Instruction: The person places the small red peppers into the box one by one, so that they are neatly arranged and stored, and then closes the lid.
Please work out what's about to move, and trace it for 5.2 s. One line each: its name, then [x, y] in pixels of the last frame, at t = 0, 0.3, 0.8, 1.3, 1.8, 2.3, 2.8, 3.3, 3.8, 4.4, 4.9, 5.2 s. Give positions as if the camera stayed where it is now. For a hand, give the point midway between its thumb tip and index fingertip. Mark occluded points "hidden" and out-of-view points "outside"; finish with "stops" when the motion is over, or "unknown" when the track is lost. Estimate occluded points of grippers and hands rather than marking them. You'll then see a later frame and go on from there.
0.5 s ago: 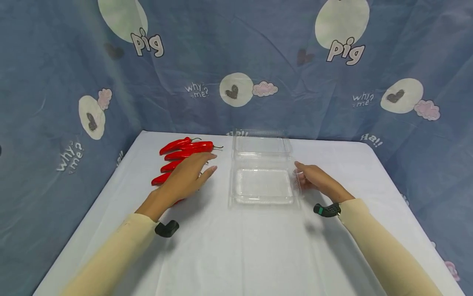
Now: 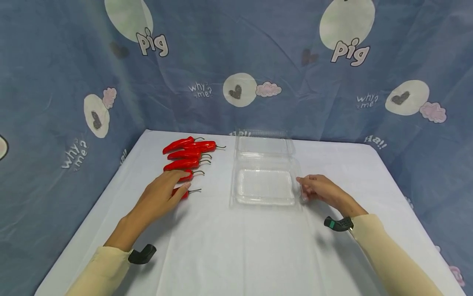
red chili pepper: [177, 194] [177, 194] [174, 196] [177, 192] [194, 185] [225, 174] [250, 170] [264, 167] [273, 164] [275, 168] [274, 175] [273, 175]
left hand: [183, 181] [176, 191] [174, 195] [178, 192] [194, 185] [225, 175] [249, 171] [263, 168] [272, 165] [273, 169] [270, 177] [270, 177]

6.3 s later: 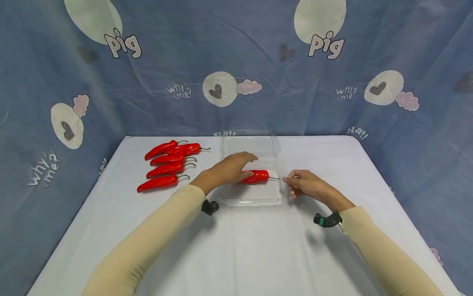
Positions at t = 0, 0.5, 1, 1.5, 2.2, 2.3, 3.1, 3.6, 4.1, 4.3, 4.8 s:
red chili pepper: [159, 183] [159, 183] [159, 183] [159, 182] [160, 181] [160, 181] [162, 182] [162, 182] [163, 182] [165, 181] [173, 180]
left hand: [248, 167] [231, 161] [203, 166] [177, 173] [159, 179] [160, 180] [164, 182] [164, 183] [165, 183] [167, 182] [176, 180]

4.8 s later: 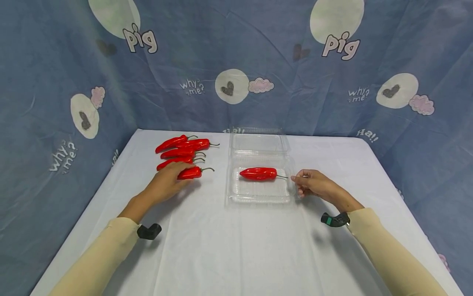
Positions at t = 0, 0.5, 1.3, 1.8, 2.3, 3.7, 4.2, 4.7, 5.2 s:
red chili pepper: [186, 173] [195, 173] [215, 173] [234, 172] [249, 175] [266, 182] [265, 181] [261, 181] [257, 181]
left hand: [186, 174] [198, 174] [218, 175] [237, 175] [251, 177] [264, 185] [261, 183] [259, 183] [254, 178]

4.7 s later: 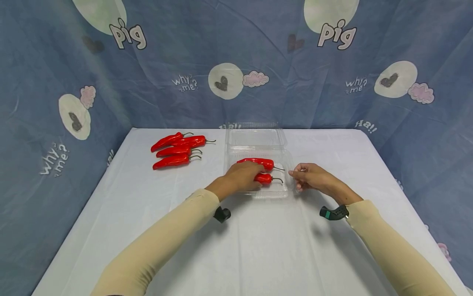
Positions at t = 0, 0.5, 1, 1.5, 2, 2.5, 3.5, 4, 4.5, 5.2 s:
red chili pepper: [172, 160] [172, 160] [172, 160] [172, 160] [174, 160] [175, 161] [175, 162] [173, 165] [180, 162] [193, 160]
left hand: [256, 179] [251, 174] [238, 160] [209, 155] [181, 154] [171, 156] [175, 163] [174, 165] [182, 163] [197, 161]

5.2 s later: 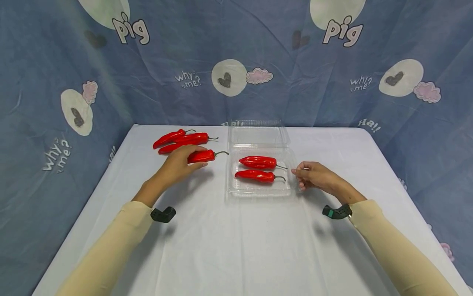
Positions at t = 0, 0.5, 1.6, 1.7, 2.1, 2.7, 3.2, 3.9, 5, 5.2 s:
red chili pepper: [197, 157] [206, 158] [236, 163] [239, 164] [253, 169] [262, 178] [263, 181] [263, 183] [256, 184] [256, 184]
left hand: [199, 158] [209, 159] [238, 165] [242, 166] [253, 171] [264, 181] [262, 184] [261, 185] [254, 180] [249, 175]

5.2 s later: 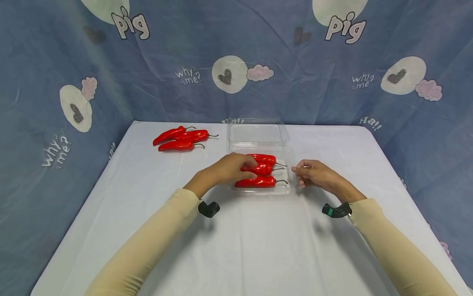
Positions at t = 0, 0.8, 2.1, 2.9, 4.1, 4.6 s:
red chili pepper: [177, 145] [177, 145] [183, 142] [183, 148] [188, 150] [196, 148]
left hand: [249, 173] [215, 153] [184, 144] [182, 151] [188, 153] [198, 150]

